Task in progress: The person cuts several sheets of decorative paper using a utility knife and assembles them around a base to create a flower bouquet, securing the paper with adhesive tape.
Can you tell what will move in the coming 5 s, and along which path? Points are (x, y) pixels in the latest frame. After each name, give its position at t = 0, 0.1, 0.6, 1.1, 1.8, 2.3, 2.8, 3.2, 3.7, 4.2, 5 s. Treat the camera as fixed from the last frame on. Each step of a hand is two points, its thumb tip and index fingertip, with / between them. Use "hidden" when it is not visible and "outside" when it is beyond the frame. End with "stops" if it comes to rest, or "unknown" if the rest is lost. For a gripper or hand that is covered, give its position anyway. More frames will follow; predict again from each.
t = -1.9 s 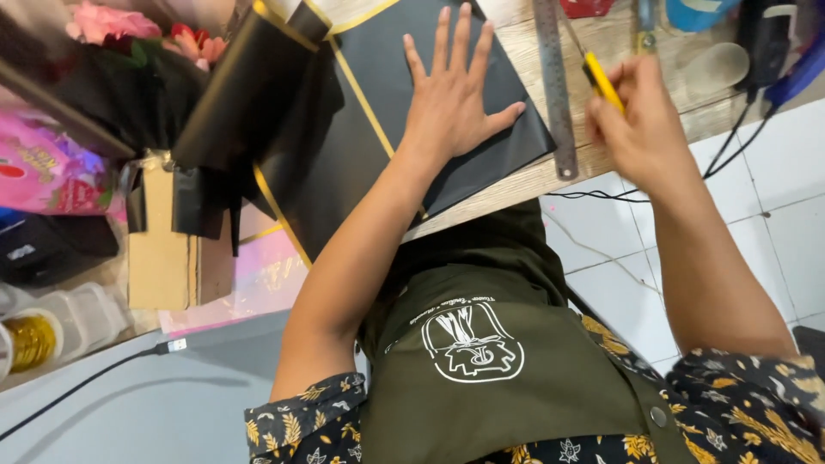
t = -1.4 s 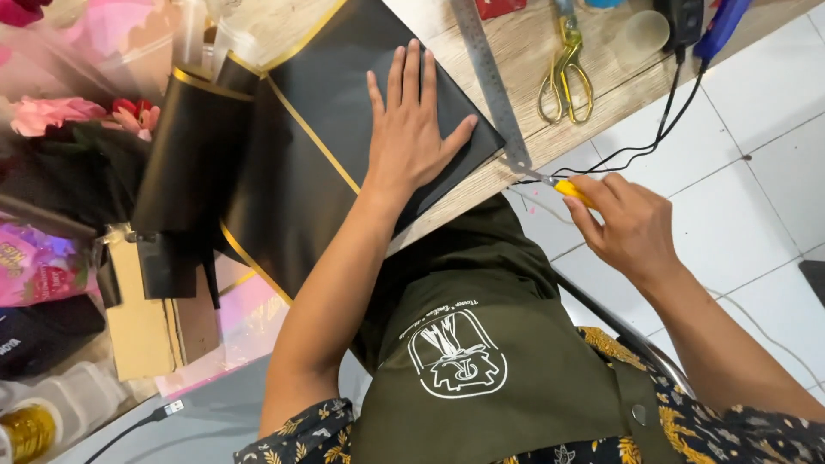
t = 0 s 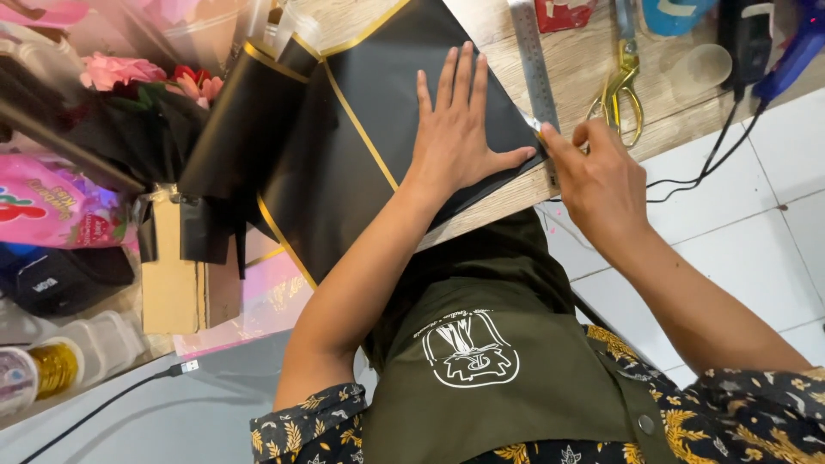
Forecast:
yellow utility knife: (544, 137) (532, 121) (523, 103) (482, 36) (471, 39) stops
black gold-edged paper sheet: (380, 148) (380, 148) (380, 148) (380, 148) (332, 183) (337, 209) (430, 129) (401, 227) (451, 184) (417, 140) (399, 142)
black gold-edged paper sheet: hidden hidden hidden hidden (443, 95) (470, 62) stops
left hand: (537, 150)/(481, 55) (533, 147)/(479, 56) (499, 114)/(460, 13) (500, 117)/(448, 2) (428, 283)/(378, 194) (392, 278)/(393, 247) (339, 217)/(267, 173) (344, 235)/(337, 226) (273, 269)/(222, 225) (371, 149)/(361, 136) (346, 146)/(341, 141)
right hand: (562, 153)/(545, 129) (549, 140)/(537, 117) (534, 112)/(522, 99) (487, 44)/(485, 25) (471, 155)/(471, 113) (435, 276)/(411, 199) (540, 144)/(545, 110) (544, 122)/(577, 106) (508, 194)/(538, 186) (462, 139)/(485, 75) (419, 184)/(417, 133)

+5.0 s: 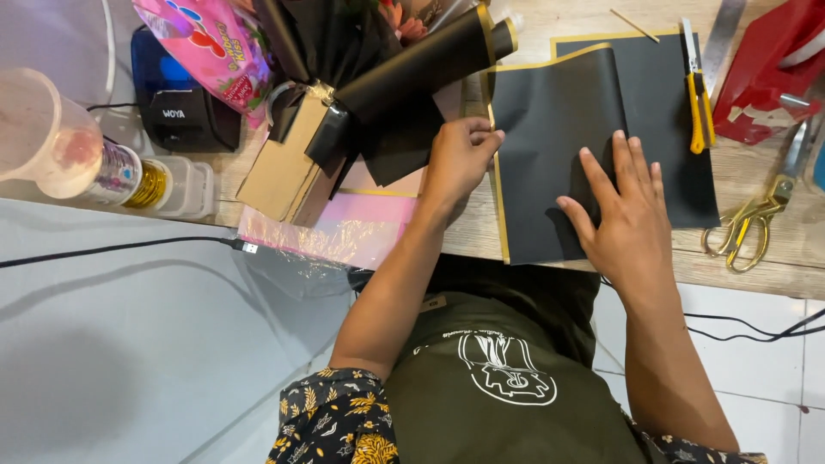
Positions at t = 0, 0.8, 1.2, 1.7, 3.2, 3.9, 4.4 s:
yellow utility knife: (696, 98) (696, 98) (696, 98) (696, 98) (680, 99) (719, 279) (683, 271)
black gold-edged paper sheet: (557, 155) (557, 156) (553, 154) (564, 151) (552, 125) (584, 135) (584, 135)
left hand: (502, 134)/(494, 128) (496, 129)/(489, 127) (495, 128)/(488, 127) (491, 124)/(480, 102) (628, 180)/(605, 106) (631, 178)/(618, 122) (618, 178)/(624, 122)
right hand: (559, 200)/(583, 155) (562, 200)/(581, 157) (558, 198)/(580, 154) (561, 200)/(584, 152) (679, 133)/(701, 119) (691, 285)/(710, 268) (659, 281)/(675, 262)

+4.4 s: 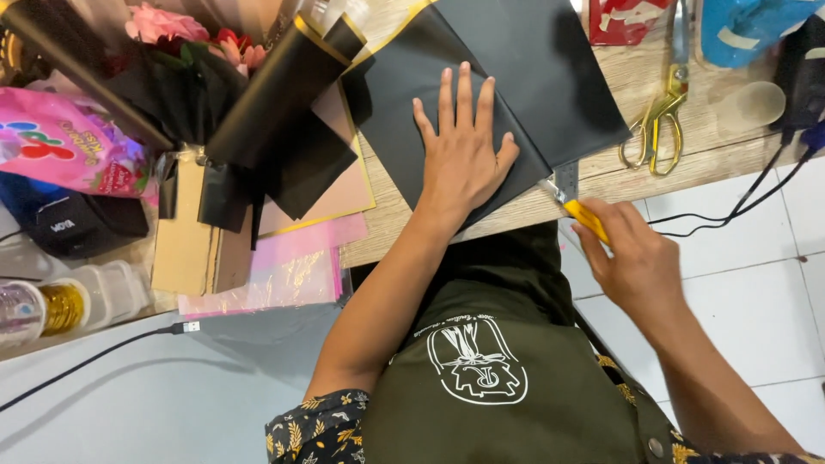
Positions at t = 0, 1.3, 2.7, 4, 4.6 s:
yellow utility knife: (583, 215) (528, 136) (478, 28) hidden hidden
black gold-edged paper sheet: (438, 122) (438, 122) (438, 122) (475, 108) (410, 110)
black gold-edged paper sheet: hidden hidden hidden (396, 129) (395, 167)
left hand: (508, 136)/(491, 80) (493, 111)/(472, 66) (486, 116)/(436, 11) (453, 232)/(427, 173) (384, 206)/(400, 196)
right hand: (578, 225)/(584, 202) (535, 147)/(527, 131) (483, 39)/(476, 15) (561, 109)/(578, 101) (464, 191)/(465, 154)

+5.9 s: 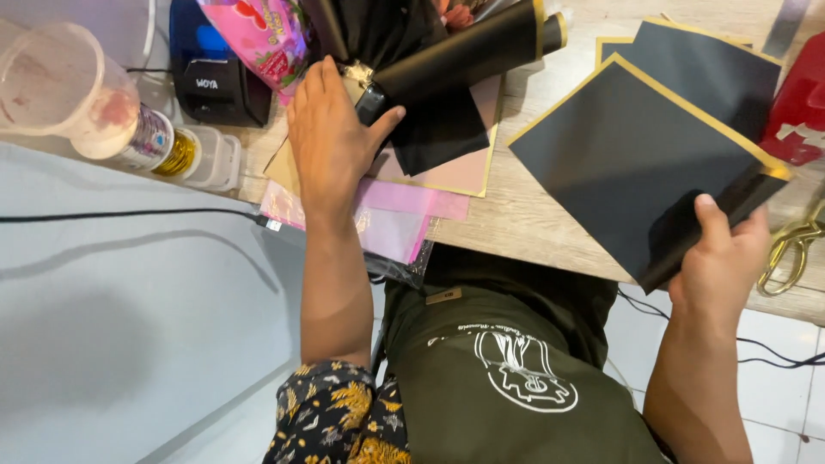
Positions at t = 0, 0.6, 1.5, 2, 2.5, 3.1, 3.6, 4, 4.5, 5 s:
flower bouquet with cardboard base: (361, 64) (367, 76) (385, 115) (368, 105) (366, 82) stops
black gold-edged paper sheet: (638, 168) (626, 164) (642, 168) (626, 167) (624, 160) (711, 166) (611, 168) (636, 177) (616, 168) (664, 239)
left hand: (398, 108)/(328, 58) (386, 129)/(331, 78) (376, 187)/(333, 124) (388, 161)/(324, 119) (389, 122)/(328, 81) (603, 239)/(609, 164) (559, 150)/(574, 142) (551, 119)/(536, 85) (580, 180)/(565, 136) (567, 177)/(503, 87)
right hand: (706, 195)/(722, 175) (682, 194)/(702, 176) (676, 194)/(703, 176) (677, 195)/(705, 178) (678, 193)/(705, 175) (686, 259)/(663, 231) (625, 273)/(595, 236) (636, 259)/(635, 253) (622, 253)/(615, 245) (759, 270)/(781, 227)

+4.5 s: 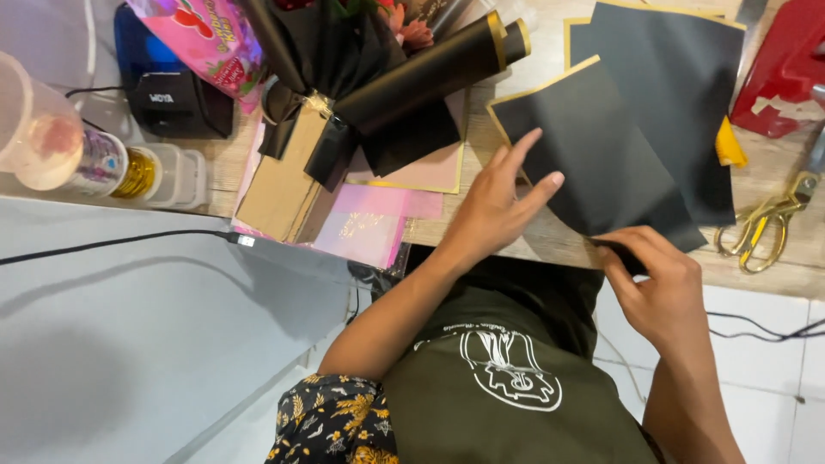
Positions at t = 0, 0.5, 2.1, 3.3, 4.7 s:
flower bouquet with cardboard base: (322, 88) (322, 88) (322, 88) (315, 92) (554, 113)
black gold-edged paper sheet: (673, 90) (673, 90) (673, 90) hidden (577, 224)
black gold-edged paper sheet: (593, 161) (648, 228) (607, 196) (503, 161) hidden
left hand: (556, 177)/(539, 131) (538, 181)/(468, 87) (560, 208)/(550, 186) (333, 160)/(265, 100) (452, 161)/(428, 121)
right hand: (604, 248)/(597, 241) (744, 256)/(764, 210) (624, 204)/(663, 168) unknown

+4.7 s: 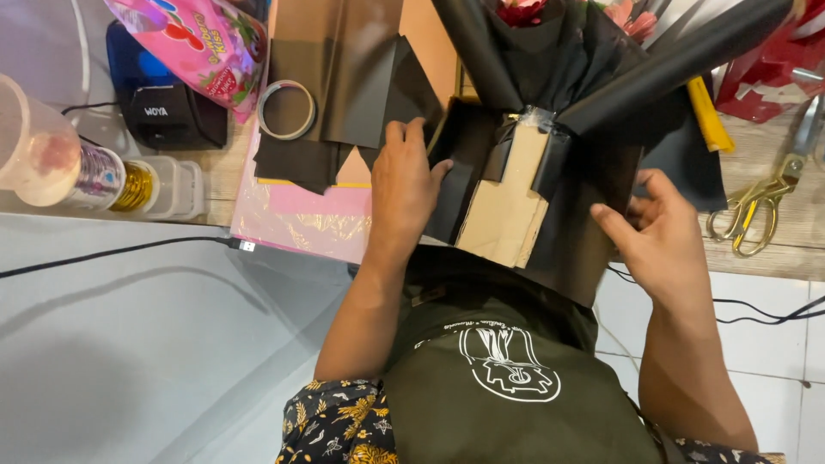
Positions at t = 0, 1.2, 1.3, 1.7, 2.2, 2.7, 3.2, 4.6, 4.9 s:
black gold-edged paper sheet: (567, 219) (555, 256) (558, 255) (560, 258) (562, 259) (558, 257) (564, 245) (567, 209) (563, 207)
left hand: (446, 164)/(421, 126) (515, 177)/(500, 142) (516, 176)/(504, 138) (515, 180)/(509, 150) (518, 153)/(512, 128) (523, 148)/(519, 123) (506, 147)/(506, 122) (454, 153)/(462, 146) (449, 154)/(467, 144)
right hand: (598, 207)/(621, 196) (557, 196)/(574, 175) (557, 194)/(573, 172) (548, 197)/(561, 170) (550, 192)/(567, 155) (550, 184)/(573, 140) (563, 181)/(572, 138) (662, 183)/(664, 171) (665, 181)/(650, 163)

